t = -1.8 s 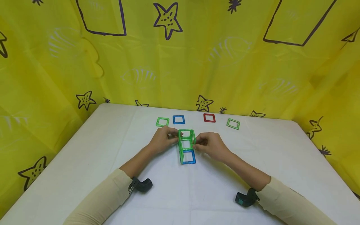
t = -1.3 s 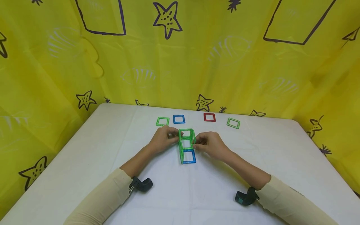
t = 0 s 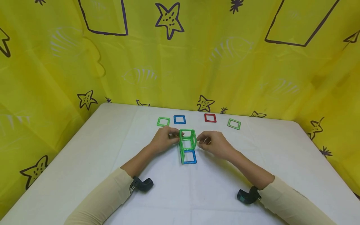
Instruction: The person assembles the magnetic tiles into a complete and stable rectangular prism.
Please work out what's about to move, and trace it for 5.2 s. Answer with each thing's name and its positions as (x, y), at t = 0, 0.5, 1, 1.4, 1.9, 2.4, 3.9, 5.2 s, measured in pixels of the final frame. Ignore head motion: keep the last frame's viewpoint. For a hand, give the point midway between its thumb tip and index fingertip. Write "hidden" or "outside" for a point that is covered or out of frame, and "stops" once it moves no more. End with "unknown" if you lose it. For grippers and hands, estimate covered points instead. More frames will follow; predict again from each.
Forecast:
green and red square tile: (234, 124) (234, 124) (234, 124) (233, 124) (234, 124) (235, 123) (231, 126) (221, 136)
right hand: (201, 144) (216, 133) (225, 127) (233, 124) (238, 124) (240, 123) (236, 126) (226, 138)

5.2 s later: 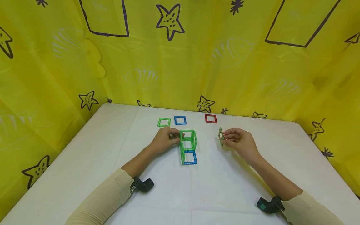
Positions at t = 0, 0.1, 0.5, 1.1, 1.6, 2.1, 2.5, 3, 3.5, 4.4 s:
green and red square tile: (221, 137) (220, 138) (217, 143) (210, 150) (204, 155) (200, 155) (198, 154) (198, 155) (198, 155) (200, 159)
right hand: (226, 139) (226, 140) (222, 146) (216, 153) (210, 159) (205, 159) (204, 159) (204, 159) (208, 141) (207, 139)

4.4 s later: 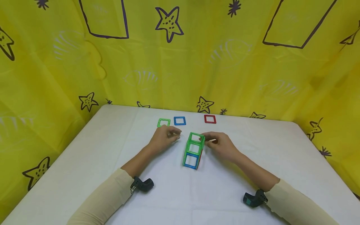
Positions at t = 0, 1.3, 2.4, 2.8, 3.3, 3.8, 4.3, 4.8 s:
magnetic tile box structure: (193, 150) (199, 155) (200, 153) (201, 147) (202, 144) (201, 142) (202, 140) (202, 139)
green and red square tile: (199, 159) (197, 165) (195, 162) (194, 154) (195, 150) (194, 147) (194, 144) (194, 144)
green square tile: (164, 122) (167, 122) (167, 127) (167, 126) (169, 126) (177, 128) (181, 131) (183, 135)
left hand: (183, 135) (168, 121) (170, 128) (170, 127) (172, 127) (180, 130) (183, 134) (186, 137)
right hand: (206, 140) (217, 151) (213, 150) (215, 147) (217, 144) (217, 144) stops

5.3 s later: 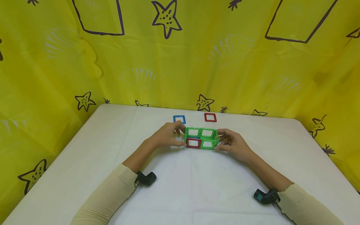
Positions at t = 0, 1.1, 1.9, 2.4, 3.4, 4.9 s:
blue square tile: (179, 119) (179, 119) (179, 119) (178, 118) (190, 124) (194, 133)
left hand: (188, 138) (178, 120) (180, 120) (181, 119) (193, 124) (195, 135)

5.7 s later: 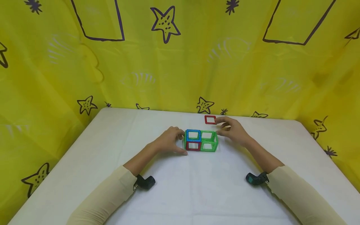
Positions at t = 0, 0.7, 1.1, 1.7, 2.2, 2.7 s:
red square tile: (210, 120) (211, 119) (210, 122) (212, 123) (212, 123) (210, 130)
right hand: (219, 127) (216, 120) (215, 122) (217, 125) (217, 125) (215, 132)

